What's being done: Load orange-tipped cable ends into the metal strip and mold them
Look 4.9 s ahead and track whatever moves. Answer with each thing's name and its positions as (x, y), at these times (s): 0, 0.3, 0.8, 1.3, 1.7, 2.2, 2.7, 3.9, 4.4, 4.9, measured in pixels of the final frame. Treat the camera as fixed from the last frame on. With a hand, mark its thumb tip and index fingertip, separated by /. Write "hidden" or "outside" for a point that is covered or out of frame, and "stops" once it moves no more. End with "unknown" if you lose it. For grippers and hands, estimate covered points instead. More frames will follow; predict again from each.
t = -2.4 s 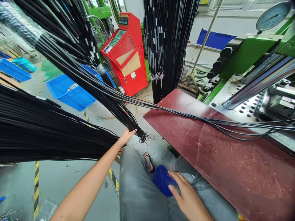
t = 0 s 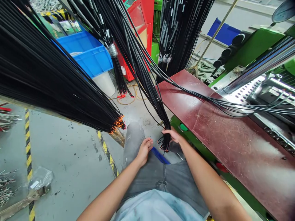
taped bundle of black orange-tipped cables: (141, 71) (139, 78) (135, 96) (144, 129) (154, 127) (158, 139) (155, 138) (201, 147) (201, 147) hidden
single black orange-tipped cable: hidden hidden hidden hidden hidden hidden hidden outside (253, 132) (253, 132)
small bunch of black cables: (205, 98) (205, 98) (205, 98) (205, 98) (205, 98) (205, 98) (205, 98) (205, 98) (187, 89) (193, 91)
left hand: (152, 140)/(152, 138) (169, 133)/(164, 126) (172, 140)/(169, 141) (149, 140)/(147, 139) (167, 169)/(159, 164) (178, 169)/(178, 160) (174, 166)/(171, 155) (233, 117)/(227, 117) (264, 107)/(251, 102) (273, 109)/(259, 112)
right hand: (162, 128)/(162, 130) (159, 129)/(159, 128) (186, 153)/(174, 153) (189, 159)/(188, 158) (191, 163)/(189, 160) (211, 193)/(206, 185) (231, 200)/(215, 195) outside outside outside

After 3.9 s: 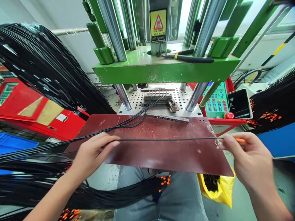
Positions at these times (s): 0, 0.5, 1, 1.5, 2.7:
single black orange-tipped cable: (168, 140) (142, 134) stops
small bunch of black cables: (113, 128) (103, 132) (108, 130) (135, 128) (135, 126)
left hand: (117, 145)/(121, 143) (147, 111)/(145, 110) (153, 107)/(152, 111) (154, 107)/(152, 110) (152, 93)/(149, 94)
right hand: (222, 137)/(225, 139) (170, 105)/(170, 100) (165, 99)/(162, 94) (166, 97)/(168, 95) (162, 92)/(163, 94)

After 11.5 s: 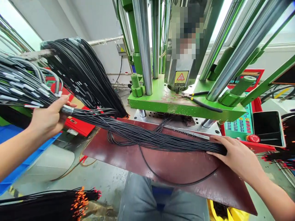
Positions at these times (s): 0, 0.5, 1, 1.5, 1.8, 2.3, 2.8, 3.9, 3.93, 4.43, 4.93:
taped bundle of black orange-tipped cables: (136, 135) (139, 135) (143, 134) (140, 132) (141, 129) (145, 132) (156, 133) (192, 137) (190, 137) (231, 158) (224, 154)
single black orange-tipped cable: (159, 177) (163, 173) (169, 166) (179, 167) (171, 173) (181, 163) (186, 177) stops
right hand: (210, 149)/(211, 137) (219, 186)/(220, 186) (227, 177)/(228, 177) (224, 185)/(236, 188) (234, 195)/(241, 192) (244, 188)/(249, 195) (213, 150)/(206, 141) (276, 171)/(261, 164) (280, 175)/(265, 169) (255, 181)/(247, 176) (285, 157)/(259, 147)

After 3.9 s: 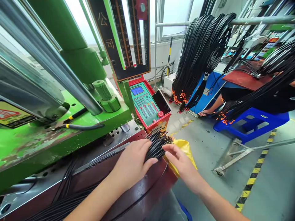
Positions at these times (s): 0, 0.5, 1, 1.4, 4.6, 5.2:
taped bundle of black orange-tipped cables: (85, 195) (146, 161) (140, 162) (142, 161) hidden hidden
left hand: (154, 160)/(151, 146) (170, 135)/(171, 130) (165, 136)/(165, 131) (165, 133)/(166, 134) unknown
right hand: (170, 151)/(167, 147) (168, 162)/(166, 159) (169, 131)/(161, 129) (175, 129)/(164, 126) unknown

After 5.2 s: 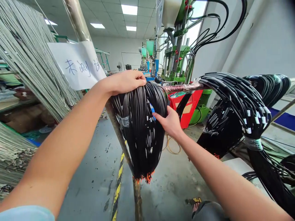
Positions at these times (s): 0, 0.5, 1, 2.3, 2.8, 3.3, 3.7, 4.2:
slim bundle of black orange-tipped cables: (159, 110) (184, 99) (172, 100) (198, 114) (200, 120) (192, 122) (192, 120) (187, 120)
stray black cable: hidden hidden (151, 100) (173, 149) (168, 164) (173, 164) (175, 146) hidden
left hand: (147, 81)/(144, 85) (146, 82)/(144, 89) (145, 89)/(146, 96) (162, 153)/(160, 149) (159, 176)/(155, 172) (162, 189)/(165, 168) (169, 149)/(172, 147) (161, 203)/(163, 175)
right hand: (153, 113)/(157, 111) (177, 99)/(180, 98) (161, 98)/(176, 89) (191, 121)/(195, 121) (189, 124)/(190, 122) (183, 126)/(184, 124) (182, 126)/(184, 124) (180, 126)/(183, 126)

